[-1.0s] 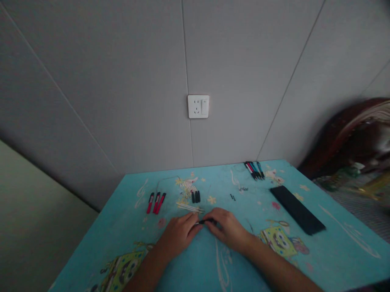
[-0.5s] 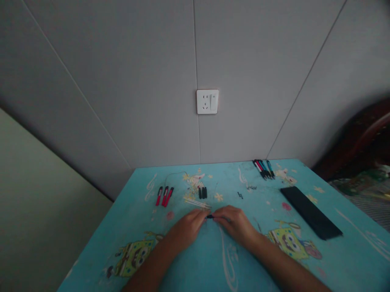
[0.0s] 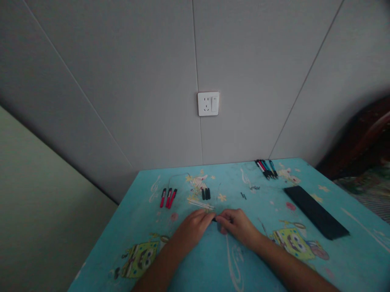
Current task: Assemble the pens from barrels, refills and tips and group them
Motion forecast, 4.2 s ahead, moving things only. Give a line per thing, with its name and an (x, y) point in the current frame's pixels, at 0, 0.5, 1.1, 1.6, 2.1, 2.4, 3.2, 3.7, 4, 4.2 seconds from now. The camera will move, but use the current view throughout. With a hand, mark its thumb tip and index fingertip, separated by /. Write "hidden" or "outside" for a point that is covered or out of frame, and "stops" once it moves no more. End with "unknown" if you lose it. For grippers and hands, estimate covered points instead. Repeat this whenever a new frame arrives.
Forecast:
black pen grip with tip: (215, 219) (220, 212) (231, 202) (220, 215) (233, 199) (232, 204) (238, 211) (225, 218) (226, 214) (232, 206)
white pen refill: hidden (211, 213) (206, 205) (208, 208) (211, 212) (213, 213) (213, 213) (212, 213) (212, 211) (211, 208)
small pen spring: hidden hidden hidden hidden (220, 211) (220, 211) (220, 211) (221, 209) (221, 208) (227, 201)
left hand: (210, 222)/(215, 218) (207, 217)/(210, 216) (201, 210)/(203, 211) (201, 210)/(203, 211) (207, 216)/(205, 218) (207, 217)/(205, 220) (208, 218)/(206, 221) (207, 217)/(206, 221) (206, 216)/(206, 218) (202, 214)/(203, 216)
right hand: (219, 217)/(221, 228) (221, 214)/(219, 209) (230, 206)/(226, 205) (223, 216)/(219, 213) (237, 200)/(232, 195) (236, 207)/(233, 202) (241, 217)/(239, 211) (225, 210)/(221, 205) (225, 207)/(223, 211) (231, 200)/(229, 203)

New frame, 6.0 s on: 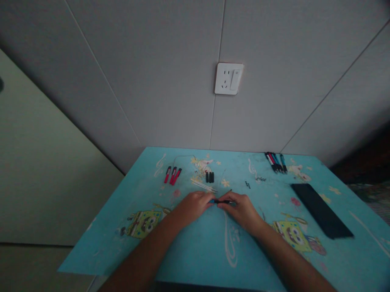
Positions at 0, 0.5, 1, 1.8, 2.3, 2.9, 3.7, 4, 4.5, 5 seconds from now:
blue pen barrel: (212, 201) (212, 198) (210, 195) (204, 186) (204, 187) (204, 187) (204, 184) (216, 184) (217, 192) (223, 204)
black pen grip with tip: (222, 201) (224, 199) (222, 197) (215, 198) (212, 203) (211, 203) (217, 198) (231, 185) (232, 191) (232, 192)
left hand: (213, 205)/(216, 200) (214, 201)/(212, 195) (212, 198)/(211, 194) (201, 181)/(192, 172) (201, 180)/(196, 173) (201, 179)/(199, 170) (197, 179)/(196, 170) (207, 185)/(206, 181) (210, 192)/(212, 190) (222, 214)/(221, 211)
right hand: (220, 204)/(218, 201) (221, 200)/(218, 198) (222, 202)/(220, 191) (218, 203)/(215, 201) (215, 204)/(209, 213) (213, 206)/(208, 215) (222, 197)/(213, 204) (237, 186)/(233, 184) (237, 189)/(234, 191) (239, 185)/(232, 185)

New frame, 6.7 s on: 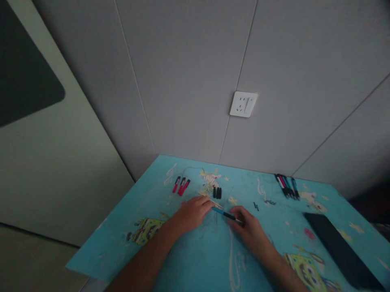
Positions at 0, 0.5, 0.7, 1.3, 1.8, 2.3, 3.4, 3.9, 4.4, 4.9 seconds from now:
blue pen barrel: (217, 210) (217, 212) (217, 212) (218, 214) (204, 202) (201, 190) (220, 209) (227, 209) (231, 210) (241, 214)
black pen grip with tip: (230, 217) (225, 217) (226, 216) (231, 217) (236, 217) (246, 206) hidden hidden hidden (246, 207)
white pen refill: hidden hidden hidden (225, 218) (222, 210) (238, 201) (234, 200) stops
left hand: (210, 210)/(216, 208) (210, 211)/(214, 210) (210, 212)/(214, 211) (212, 214)/(212, 214) (208, 205)/(204, 202) (203, 193)/(204, 190) (226, 213)/(227, 212) (225, 214)/(225, 210) (196, 185)/(199, 187) (187, 189)/(185, 186)
right hand: (232, 218)/(230, 213) (230, 219)/(230, 223) (230, 219)/(228, 219) (230, 220)/(228, 221) (234, 218)/(228, 215) (245, 206)/(242, 204) (236, 212)/(235, 209) (240, 211)/(240, 206) (243, 216)/(244, 205) (247, 205)/(245, 199)

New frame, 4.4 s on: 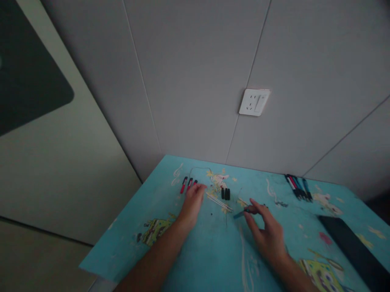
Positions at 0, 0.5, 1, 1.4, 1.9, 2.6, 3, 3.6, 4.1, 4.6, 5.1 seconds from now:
blue pen barrel: (242, 213) (257, 219) (255, 227) stops
red pen barrel: (195, 183) (195, 186) (218, 199) (229, 212) (242, 228) (245, 229) (242, 213) (236, 213) (234, 215) (230, 211) (219, 200)
left hand: (205, 187)/(207, 189) (194, 190)/(192, 187) (216, 202)/(215, 201) (231, 218)/(232, 211) (238, 233)/(243, 225) (239, 239)/(244, 222) (221, 202)/(225, 196) (222, 208)/(226, 203) (227, 217)/(235, 209) (231, 215)/(235, 207) (220, 203)/(223, 199)
right hand: (255, 220)/(256, 208) (259, 208)/(256, 202) (243, 208)/(239, 204) (237, 215)/(232, 207) (237, 229)/(229, 222) (238, 229)/(232, 224) (240, 219)/(236, 209) (238, 219)/(233, 210) (236, 222)/(231, 213) (235, 223)/(230, 214) (258, 213)/(256, 209)

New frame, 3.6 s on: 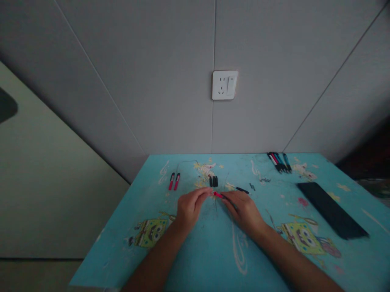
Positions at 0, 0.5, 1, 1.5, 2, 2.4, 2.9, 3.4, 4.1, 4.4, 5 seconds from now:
black pen grip with tip: (243, 190) (243, 190) (243, 190) (241, 190) (231, 192) (233, 192) (247, 180) (246, 188) (230, 206) (225, 209) (228, 211)
white pen refill: (231, 186) (231, 186) (231, 186) (231, 186) (218, 193) (219, 193) (217, 184) (220, 187) (229, 199) (229, 198) (232, 199)
red pen barrel: (221, 197) (218, 200) (214, 196) (204, 189) (208, 194) hidden hidden hidden (218, 203) (220, 202) (223, 203)
left hand: (207, 195)/(210, 190) (213, 203)/(220, 193) (216, 200)/(219, 192) (206, 191)/(209, 187) (213, 197)/(215, 188) (211, 197)/(213, 198) (204, 191)/(207, 193) (206, 194)/(210, 195) (221, 207)/(222, 206) (220, 207)/(226, 201) (223, 207)/(227, 215)
right hand: (225, 202)/(220, 195) (223, 205)/(218, 198) (222, 207)/(217, 199) (245, 193)/(243, 190) (236, 196)/(232, 193) (237, 195)/(232, 193) (256, 181)/(249, 178) (252, 185)/(246, 186) (234, 198)/(228, 201) (229, 202)/(222, 203) (230, 200)/(223, 206)

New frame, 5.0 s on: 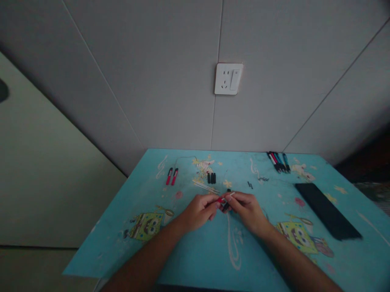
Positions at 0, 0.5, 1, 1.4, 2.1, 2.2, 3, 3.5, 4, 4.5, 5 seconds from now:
black pen grip with tip: (225, 208) (228, 200) hidden hidden hidden hidden (234, 193) (226, 194) (223, 201) stops
white pen refill: (229, 195) (222, 189) (212, 184) (213, 189) (216, 195) (216, 196) (218, 194) (217, 195) hidden hidden hidden
red pen barrel: (220, 200) (214, 194) hidden hidden hidden hidden hidden hidden (213, 202) stops
small pen spring: (234, 193) (234, 193) (234, 193) (231, 187) (223, 195) (223, 196) (222, 193) hidden hidden hidden hidden
left hand: (220, 204)/(223, 211) (217, 197)/(222, 193) (210, 191)/(211, 193) (209, 192)/(211, 197) (210, 198)/(209, 202) (210, 198)/(209, 202) (213, 197)/(216, 197) (213, 198)/(216, 197) (217, 206)/(217, 199) (217, 204)/(218, 201) (217, 204)/(221, 197)
right hand: (228, 197)/(220, 202) (233, 191)/(227, 193) (243, 189)/(238, 185) (237, 190)/(234, 190) (230, 197)/(225, 196) (230, 197)/(225, 196) (237, 186)/(232, 179) (231, 192)/(227, 184) (222, 203)/(220, 187) (222, 202)/(219, 193) (225, 198)/(224, 204)

